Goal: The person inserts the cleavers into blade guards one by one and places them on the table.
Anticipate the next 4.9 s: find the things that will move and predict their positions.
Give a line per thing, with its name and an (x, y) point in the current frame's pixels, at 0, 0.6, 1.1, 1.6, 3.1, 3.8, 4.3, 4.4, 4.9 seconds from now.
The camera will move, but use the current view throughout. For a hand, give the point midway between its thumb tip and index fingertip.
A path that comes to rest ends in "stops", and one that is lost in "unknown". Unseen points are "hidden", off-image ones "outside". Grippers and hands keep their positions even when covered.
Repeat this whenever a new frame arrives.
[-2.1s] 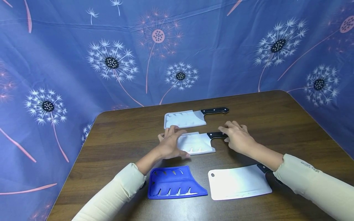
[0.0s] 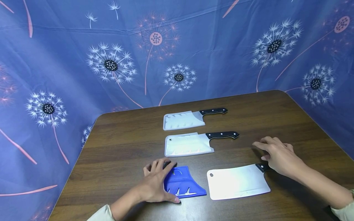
blue blade guard: (174, 183) (174, 183) (174, 182) (174, 183) (170, 158) stops
steel cleaver with black handle: (245, 181) (245, 181) (245, 180) (243, 177) (241, 150) (240, 148) (240, 148) (240, 148) (241, 150)
left hand: (181, 182) (180, 185) (180, 185) (180, 185) (175, 160) stops
right hand: (263, 152) (267, 163) (267, 167) (268, 165) (275, 144) stops

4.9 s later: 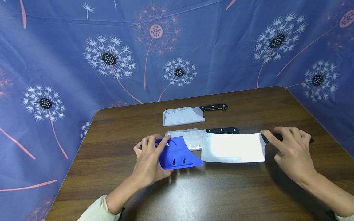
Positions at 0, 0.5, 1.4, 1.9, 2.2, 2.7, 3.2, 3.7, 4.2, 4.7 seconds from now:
blue blade guard: (170, 153) (171, 155) (171, 160) (172, 160) (171, 160) (173, 161) (178, 168) (177, 165) (175, 165) (187, 170)
steel cleaver with black handle: (242, 147) (238, 150) (226, 156) (221, 157) (220, 157) (221, 156) (222, 161) (218, 160) (215, 160) (207, 166)
left hand: (174, 154) (175, 156) (176, 161) (177, 162) (176, 162) (177, 163) (182, 170) (181, 167) (179, 168) (191, 172)
right hand: (279, 141) (274, 143) (261, 144) (257, 149) (256, 148) (257, 144) (253, 144) (251, 147) (247, 147) (237, 152)

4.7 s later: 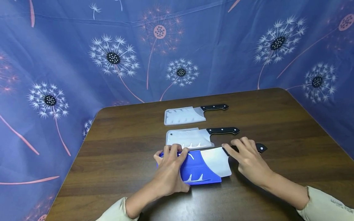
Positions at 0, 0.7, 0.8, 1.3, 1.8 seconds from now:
blue blade guard: (188, 168) (192, 170) (192, 170) (192, 175) (193, 179)
steel cleaver with black handle: (208, 164) (203, 168) (203, 169) (203, 174) (204, 178)
left hand: (192, 169) (196, 170) (196, 171) (197, 177) (198, 180)
right hand: (238, 151) (232, 157) (231, 158) (231, 164) (228, 167)

